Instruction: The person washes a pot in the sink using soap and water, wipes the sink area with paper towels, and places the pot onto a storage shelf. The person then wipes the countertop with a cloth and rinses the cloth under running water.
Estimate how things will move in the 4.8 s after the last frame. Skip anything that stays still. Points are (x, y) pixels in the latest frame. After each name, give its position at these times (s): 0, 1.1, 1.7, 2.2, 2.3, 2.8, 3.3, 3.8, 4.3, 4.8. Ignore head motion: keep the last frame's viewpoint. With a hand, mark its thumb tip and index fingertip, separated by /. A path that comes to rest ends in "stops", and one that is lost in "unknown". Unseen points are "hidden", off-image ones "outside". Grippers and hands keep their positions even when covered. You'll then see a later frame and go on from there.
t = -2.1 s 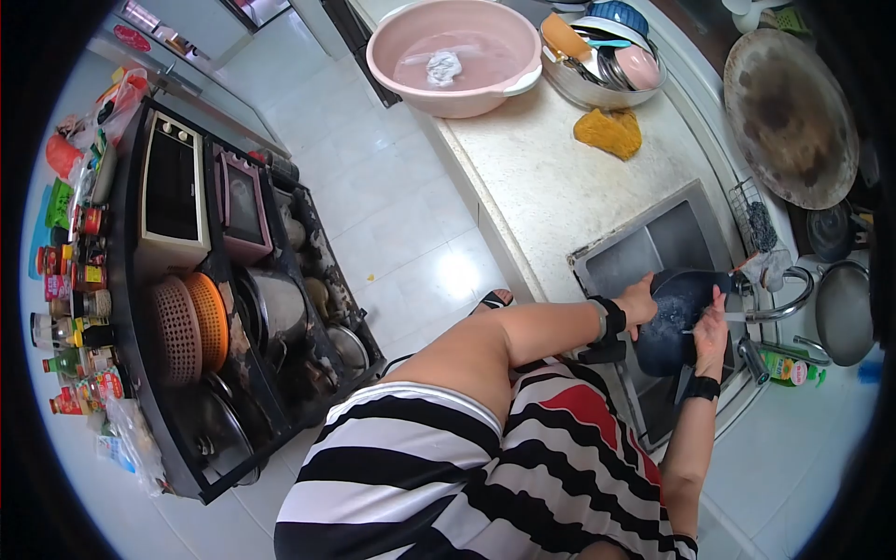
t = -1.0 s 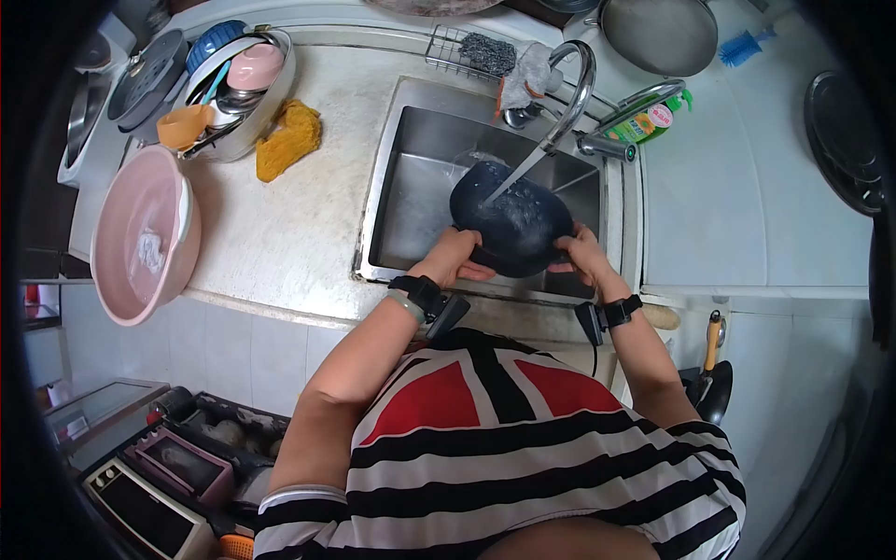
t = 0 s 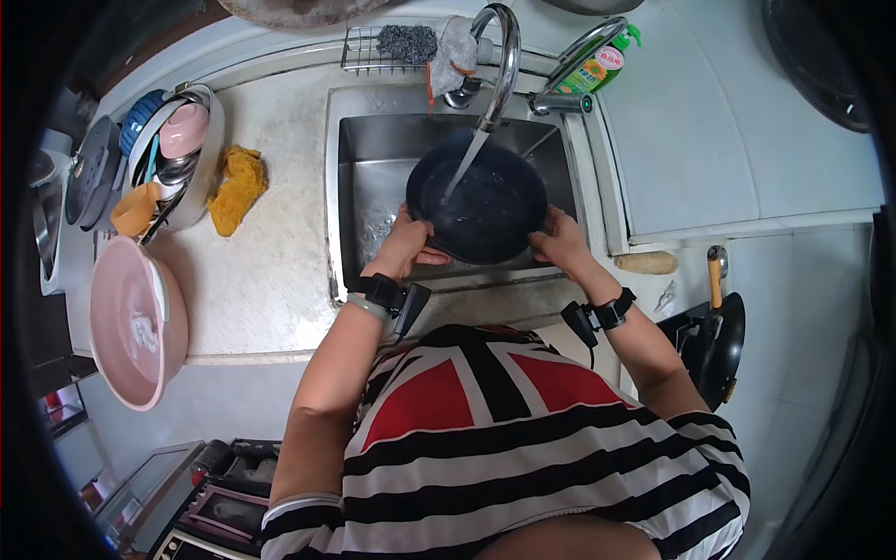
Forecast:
dark blue pot: (476, 200) (521, 215) (533, 256) (400, 395) (399, 396) (471, 272) (292, 336) (271, 546) (280, 558) outside
left hand: (432, 230)/(424, 208) (470, 261)/(495, 271) (476, 309)/(499, 308) (377, 414)/(391, 398) (372, 414)/(390, 397) (305, 473)/(294, 437) outside outside outside outside
right hand: (535, 233)/(545, 209) (539, 118)/(505, 130) (553, 154)/(512, 167) (496, 326)/(449, 256) (477, 441)/(416, 352) (541, 280)/(525, 244) (433, 392)/(395, 334) (255, 529)/(258, 531) (246, 530)/(262, 537) (248, 536)/(260, 542)

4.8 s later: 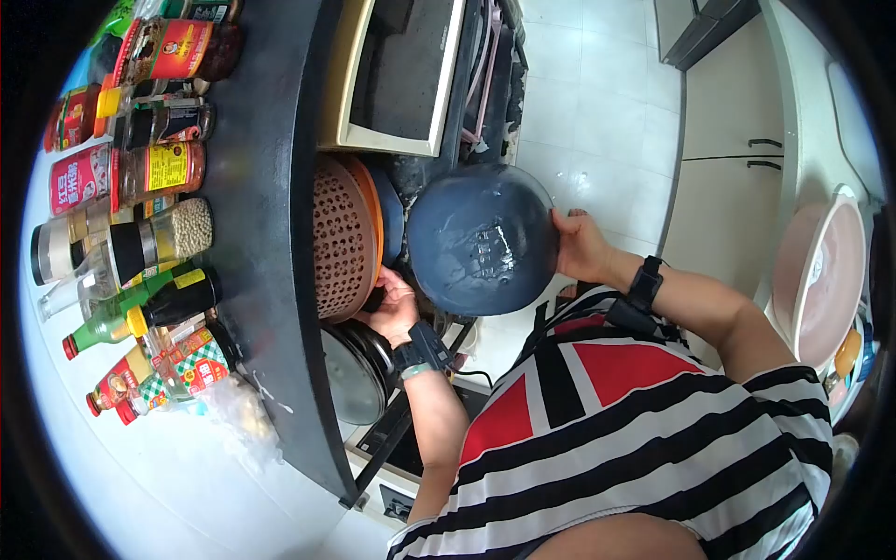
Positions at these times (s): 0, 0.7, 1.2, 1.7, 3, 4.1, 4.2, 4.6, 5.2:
dark blue pot: (483, 239) (423, 236) (386, 239) (434, 191) hidden hidden hidden hidden hidden
yellow cloth: (793, 392) (793, 392) (793, 392) (793, 392) (796, 385) (634, 513) (618, 526) (689, 469) (727, 476)
stacked brown and orange colanders: (344, 238) (325, 242) (303, 254) (323, 229) (472, 431) hidden hidden hidden hidden
left hand: (345, 307)/(364, 277) (304, 306)/(320, 284) (304, 307)/(311, 283) (350, 294)/(367, 278) (633, 374)/(638, 377) (726, 481)/(728, 477) (730, 475)/(731, 472) (725, 476)/(723, 472) (734, 482)/(728, 481)
right hand: (551, 206)/(528, 218) (484, 184)/(458, 204) (414, 197)/(429, 214) (412, 248)/(413, 224) (790, 417)/(801, 414) (628, 529)/(635, 527) (614, 532)/(623, 539) (682, 497)/(687, 499) (703, 530)/(710, 517)

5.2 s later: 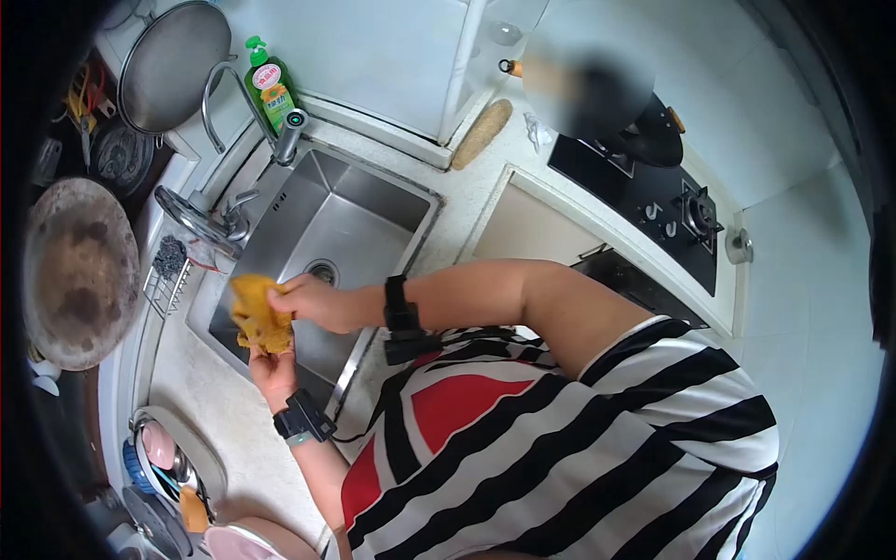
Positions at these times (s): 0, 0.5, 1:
yellow cloth: (260, 312) (283, 282) (249, 291)
left hand: (247, 334)/(255, 317) (283, 271)/(291, 264) (241, 281)/(254, 267)
right hand: (268, 295)/(265, 307) (265, 241)/(281, 253) (260, 199)/(266, 226)

